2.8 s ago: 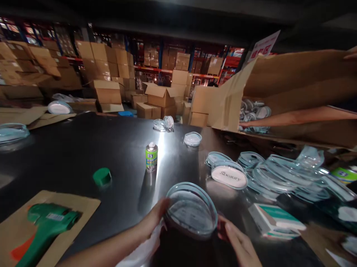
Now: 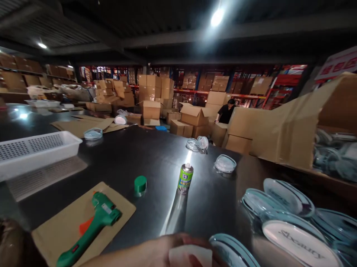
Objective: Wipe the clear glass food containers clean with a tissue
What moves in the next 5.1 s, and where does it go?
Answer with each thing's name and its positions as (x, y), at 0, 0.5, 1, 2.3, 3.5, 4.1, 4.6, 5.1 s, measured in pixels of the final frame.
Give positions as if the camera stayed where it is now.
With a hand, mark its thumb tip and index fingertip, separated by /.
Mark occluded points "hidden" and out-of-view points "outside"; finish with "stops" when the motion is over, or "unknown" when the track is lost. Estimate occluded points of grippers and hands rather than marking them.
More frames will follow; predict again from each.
clear oval container with light blue rim: (234, 254) (234, 254) (234, 254) (234, 254) (234, 254) (234, 254) (217, 248) (215, 248)
white tissue: (190, 257) (217, 214) (203, 182) (209, 184) hidden (247, 266) outside outside
green spray can: (185, 179) (188, 174) (197, 182) (200, 187) (192, 177) (182, 174) stops
left hand: (200, 230)/(199, 238) (192, 177)/(186, 161) (200, 184)/(200, 171) (210, 187)/(208, 174) (198, 180)/(196, 165) outside/(210, 212) outside/(223, 235) outside/(223, 235)

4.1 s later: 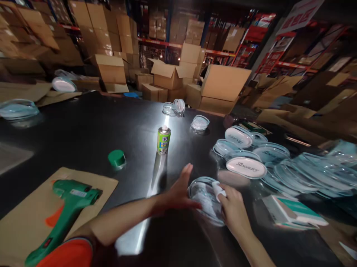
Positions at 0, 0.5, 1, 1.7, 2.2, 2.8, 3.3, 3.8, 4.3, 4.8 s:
clear oval container with light blue rim: (207, 199) (211, 198) (210, 198) (212, 198) (212, 198) (211, 200) (211, 199) (211, 199) (213, 200) (214, 202)
white tissue: (219, 191) (208, 200) (211, 194) (203, 195) (207, 192) (206, 194) (206, 193) (207, 192) (211, 191) (213, 194)
left hand: (201, 207)/(191, 165) (208, 220)/(201, 177) (207, 220)/(202, 177) (204, 217)/(202, 176) (204, 216)/(205, 177) (205, 216)/(206, 178) stops
right hand: (226, 202)/(216, 197) (214, 211)/(211, 216) (209, 204)/(210, 212) (207, 202)/(209, 211) (207, 200)/(210, 208) (207, 197)/(210, 205) (208, 197)/(212, 207) stops

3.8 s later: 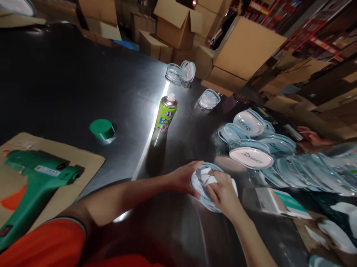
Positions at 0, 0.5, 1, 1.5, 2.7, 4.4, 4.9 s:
clear oval container with light blue rim: (211, 186) (213, 187) (214, 190) (213, 190) (213, 191) (211, 190) (215, 193)
white tissue: (209, 179) (213, 180) (215, 183) (212, 185) (216, 182) (243, 232) (236, 237)
left hand: (203, 204)/(208, 164) (202, 206)/(209, 166) (202, 206)/(209, 167) (202, 206)/(208, 166) (201, 206)/(208, 165) (199, 195)/(204, 167) (202, 188)/(201, 190)
right hand: (210, 186)/(211, 194) (211, 185)/(211, 193) (211, 186)/(211, 195) (211, 186)/(213, 197) (211, 185)/(211, 194) (260, 222)/(247, 209) (249, 231)/(238, 217)

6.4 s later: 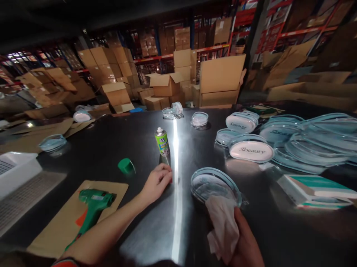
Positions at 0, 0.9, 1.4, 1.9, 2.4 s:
white tissue: (223, 226) (205, 207) (194, 196) (194, 203) (201, 202)
left hand: (173, 175)/(172, 183) (167, 161)/(181, 172) (169, 165)/(171, 169) (149, 153)/(146, 160) (180, 167)/(180, 176)

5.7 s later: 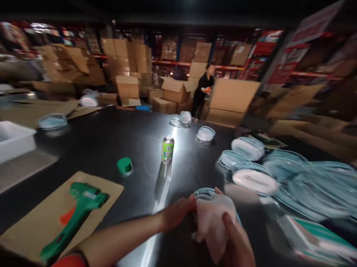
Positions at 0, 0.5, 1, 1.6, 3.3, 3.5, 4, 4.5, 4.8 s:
clear oval container with light blue rim: (212, 205) (212, 205) (212, 205) (212, 205) (212, 205) (212, 205) (211, 211) stops
white tissue: (214, 223) (248, 238) (244, 250) (245, 252) outside outside (223, 220) (220, 223) (219, 221)
left hand: (194, 192)/(205, 221) (225, 204)/(239, 226) (238, 225)/(221, 224) (241, 225)/(236, 231) outside/(240, 260) (214, 235)/(211, 225) (209, 236)/(206, 193) (210, 240)/(206, 192) (209, 239)/(206, 193)
right hand: (224, 213)/(216, 195) (272, 241)/(261, 212) (274, 250)/(265, 251) (263, 244)/(255, 226) (236, 252)/(232, 248) (266, 260)/(270, 255) (225, 227)/(219, 214) (217, 227)/(208, 214) (220, 224)/(208, 213)

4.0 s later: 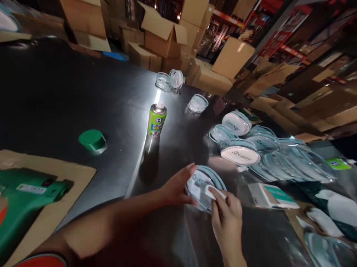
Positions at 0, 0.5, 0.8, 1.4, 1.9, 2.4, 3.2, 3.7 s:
clear oval container with light blue rim: (205, 188) (202, 186) (201, 186) (201, 187) (203, 189) (206, 188) (223, 199) (341, 201)
white tissue: (214, 194) (210, 196) (209, 194) (197, 186) (210, 186) (196, 186) (245, 232) (294, 220)
left hand: (200, 210)/(198, 168) (199, 211)/(197, 167) (198, 209)/(197, 167) (198, 207)/(198, 167) (198, 208)/(198, 169) (199, 209)/(198, 169) (200, 212)/(197, 166) (238, 190)/(221, 126)
right hand: (216, 199)/(210, 189) (207, 199)/(199, 188) (210, 196)/(199, 187) (206, 188)/(195, 181) (207, 188)/(197, 181) (204, 190)/(194, 183) (255, 229)/(249, 220) (315, 215)/(291, 194)

